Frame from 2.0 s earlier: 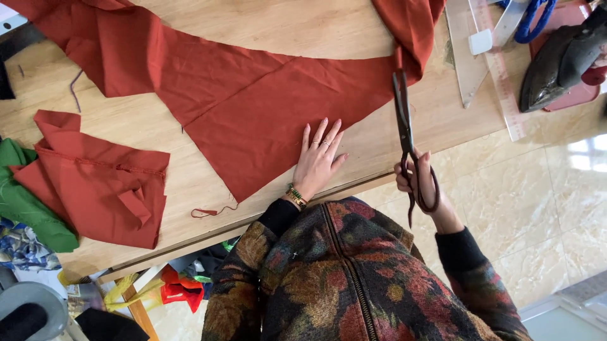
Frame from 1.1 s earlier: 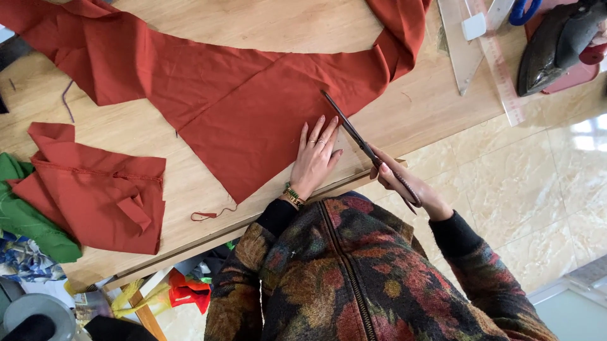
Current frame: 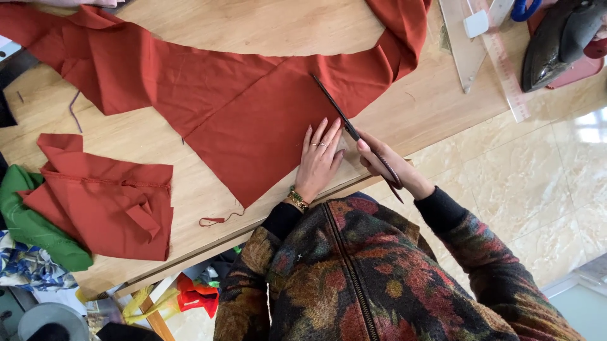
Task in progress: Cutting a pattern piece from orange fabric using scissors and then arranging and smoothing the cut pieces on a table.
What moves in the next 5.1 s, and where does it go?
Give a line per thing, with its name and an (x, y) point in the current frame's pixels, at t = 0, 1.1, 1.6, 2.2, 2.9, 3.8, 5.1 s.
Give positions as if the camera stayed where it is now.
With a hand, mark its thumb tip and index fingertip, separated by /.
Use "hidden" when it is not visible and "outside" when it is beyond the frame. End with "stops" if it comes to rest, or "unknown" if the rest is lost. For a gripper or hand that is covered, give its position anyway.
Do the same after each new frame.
large tailor's scissors: (352, 131) (337, 109) (385, 103) (351, 58) (341, 53) (291, 78) (238, 105)
left hand: (344, 149)/(342, 126) (342, 150)/(341, 127) (351, 175)/(348, 153) (321, 155)/(302, 138) (322, 152)/(302, 140) (321, 153)/(301, 143) (318, 156)/(300, 147)
right hand: (358, 140)/(346, 126) (341, 118)/(331, 105) (400, 101)/(384, 110) (371, 56)/(346, 58) (360, 53)/(337, 53) (305, 76)/(288, 81) (244, 111)/(239, 110)

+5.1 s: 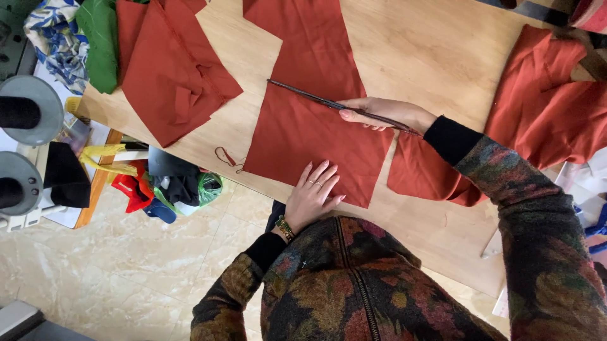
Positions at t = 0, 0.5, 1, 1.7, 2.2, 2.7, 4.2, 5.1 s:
large tailor's scissors: (334, 105) (355, 77) (396, 49) (396, 42) (396, 42) (396, 42) (390, 44) (384, 42)
rectangular orange fabric piece: (318, 145) (318, 145) (318, 145) (318, 145) (318, 145) (306, 133) (311, 137) (147, 61)
long orange fabric offcut: (308, 28) (308, 28) (308, 28) (308, 28) (308, 28) (327, 10) (320, 15) (320, 15)
small orange fabric strip: (184, 102) (184, 102) (184, 102) (331, 68) (352, 79) (352, 79) hidden hidden
left hand: (344, 195)/(339, 176) (342, 197)/(338, 177) (258, 135)/(239, 113) (286, 80)/(285, 37) (220, 155)/(214, 150) (212, 84)/(206, 74) (264, 112)/(250, 96) (102, 33)/(78, 12)
right hand: (336, 115)/(329, 108) (349, 90)/(351, 77) (399, 79)/(411, 54) (330, 148)/(350, 128) (320, 120)/(336, 99) (402, 66)/(412, 51) (418, 96)/(427, 77) (420, 96)/(426, 76)

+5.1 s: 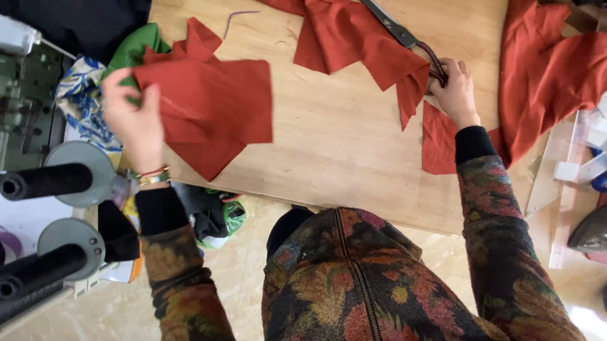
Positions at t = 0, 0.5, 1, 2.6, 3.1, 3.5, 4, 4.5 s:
rectangular orange fabric piece: (209, 101) (286, 76) stops
large orange fabric remnant: (545, 71) (545, 71) (505, 110) (430, 93) (407, 28) outside (362, 99) (346, 110)
left hand: (153, 86)/(132, 72) (114, 59)/(106, 66) (387, 130)/(394, 102) (387, 74)/(393, 73) outside outside (275, 64)/(260, 51) (313, 208)/(312, 187)
right hand: (437, 80)/(439, 62) (440, 84)/(452, 63) (435, 135)/(435, 135) (406, 85)/(420, 34) unknown

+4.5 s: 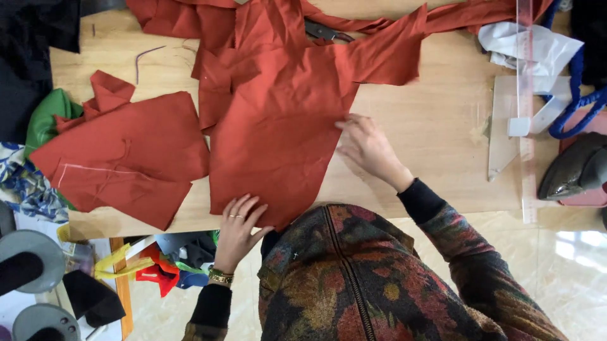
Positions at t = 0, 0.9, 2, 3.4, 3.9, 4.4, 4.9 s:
large orange fabric remnant: (275, 123) (297, 118) (307, 123) (279, 159) (333, 92) (315, 122) (323, 149)
left hand: (273, 226)/(266, 206) (283, 193)/(282, 180) (245, 144)/(232, 125) (251, 224)/(237, 150) (187, 71)/(178, 67) (200, 168)/(199, 153) (282, 162)/(279, 152)
right hand: (337, 149)/(337, 124) (330, 200)/(327, 194) (363, 117)/(369, 97) (322, 187)/(318, 179) (498, 66)/(484, 38) (435, 174)/(424, 162) (454, 24)/(445, 5)

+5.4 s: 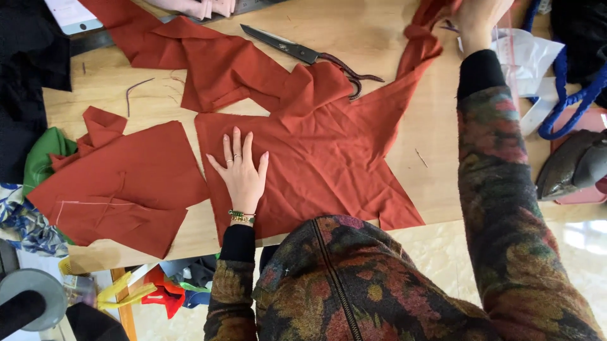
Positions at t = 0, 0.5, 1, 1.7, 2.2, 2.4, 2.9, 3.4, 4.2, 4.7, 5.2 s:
large orange fabric remnant: (318, 156) (320, 162) (310, 164) (316, 167) (311, 157) (304, 154) (307, 167) (304, 173) (300, 172) (314, 167) (314, 167)
left hand: (266, 153)/(250, 134) (249, 147)/(238, 132) (283, 101)/(285, 103) (254, 170)/(243, 151) (224, 144)/(219, 143) (206, 119)/(202, 118) (223, 196)/(221, 193) (217, 202)/(218, 203) (204, 202)/(207, 200) (284, 176)/(279, 164) (175, 68)/(156, 36)
right hand: (455, 4)/outside (365, 144)/(366, 121) (346, 144)/(336, 127) (381, 163)/(375, 148) (396, 125)/(402, 124) (414, 98)/(423, 96) (400, 165)/(394, 166) (399, 177)/(391, 168) (379, 175)/(385, 173) (375, 148)/(377, 131) (351, 136)/(353, 120)

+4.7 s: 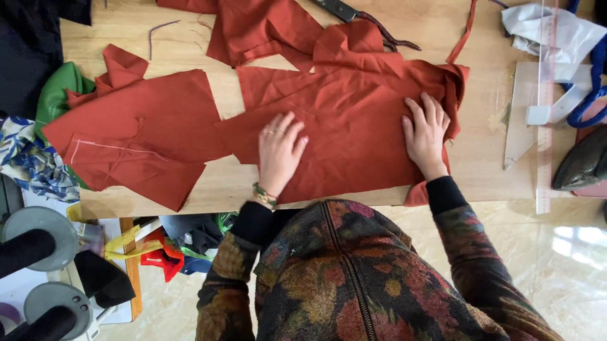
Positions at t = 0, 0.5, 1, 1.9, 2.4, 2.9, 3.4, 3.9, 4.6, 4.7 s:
long orange fabric offcut: (251, 27) (251, 27) (248, 9) (244, 5) (320, 78) (347, 98) (337, 111) (338, 112) (350, 104) (355, 105)
large orange fabric remnant: (351, 128) (351, 128) (365, 109) (382, 121) (426, 121) stops
left hand: (307, 137)/(303, 125) (203, 12)/outside outside outside (343, 64)/(342, 67) (325, 143)/(326, 135) (282, 101)/(307, 94) (273, 98)/(289, 91) (274, 131)/(267, 123) (291, 102)/(278, 92)
right hand: (404, 117)/(408, 100) (383, 100)/(387, 83) (292, 129)/(294, 130) (538, 42)/(531, 32) (339, 135)/(327, 94) (376, 114)/(361, 110) (421, 126)/(424, 117) (363, 196)/(355, 182) (453, 150)/(464, 126) (439, 139)/(448, 114)

